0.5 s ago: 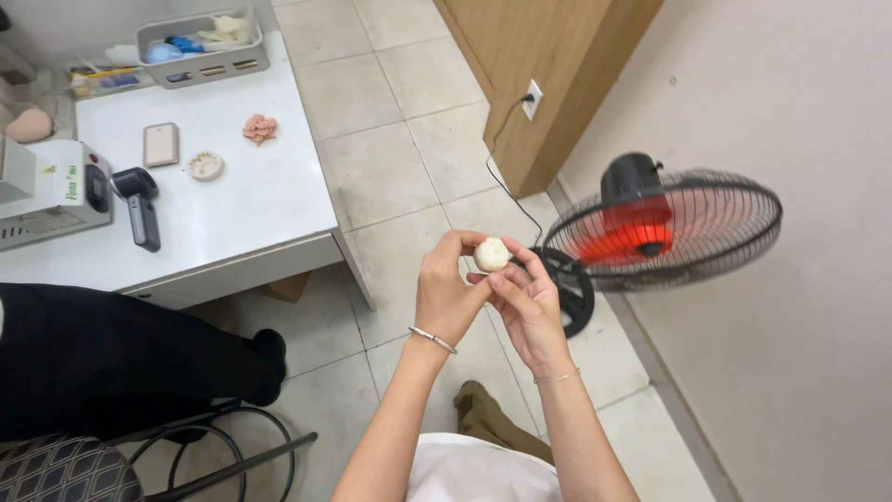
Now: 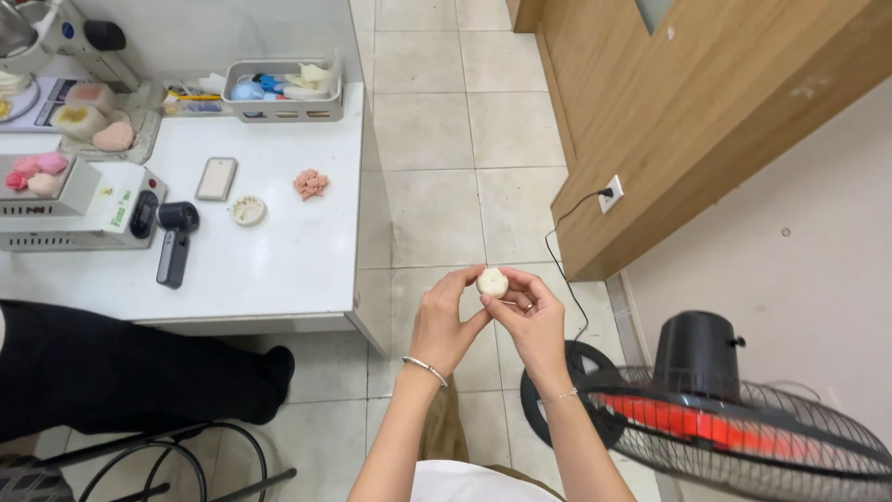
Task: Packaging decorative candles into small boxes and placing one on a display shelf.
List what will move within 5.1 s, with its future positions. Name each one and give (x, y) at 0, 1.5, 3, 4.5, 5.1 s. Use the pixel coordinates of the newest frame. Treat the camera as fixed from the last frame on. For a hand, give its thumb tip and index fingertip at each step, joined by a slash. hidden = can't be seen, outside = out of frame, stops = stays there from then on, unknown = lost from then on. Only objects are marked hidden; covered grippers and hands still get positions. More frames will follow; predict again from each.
small round white flower candle: (492, 283) outside outside outside outside
left hand: (490, 305)/(479, 267) outside outside outside outside
right hand: (487, 298)/(497, 271) outside outside outside outside

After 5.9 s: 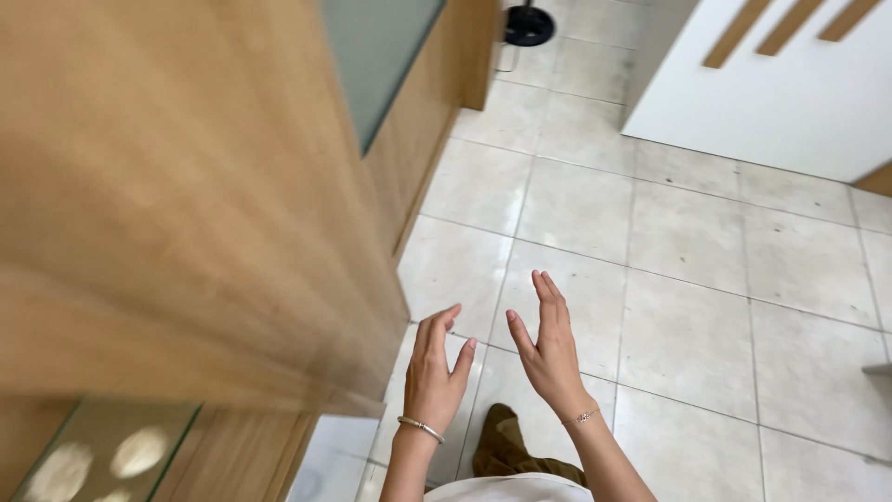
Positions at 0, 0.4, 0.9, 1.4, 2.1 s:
left hand: (473, 342)/(457, 308) (578, 271)/(534, 217) (581, 165)/(552, 124) (585, 50)/(566, 14) outside
right hand: (508, 316)/(535, 271) (613, 257)/(644, 227) (621, 165)/(642, 150) (621, 50)/(635, 42) outside

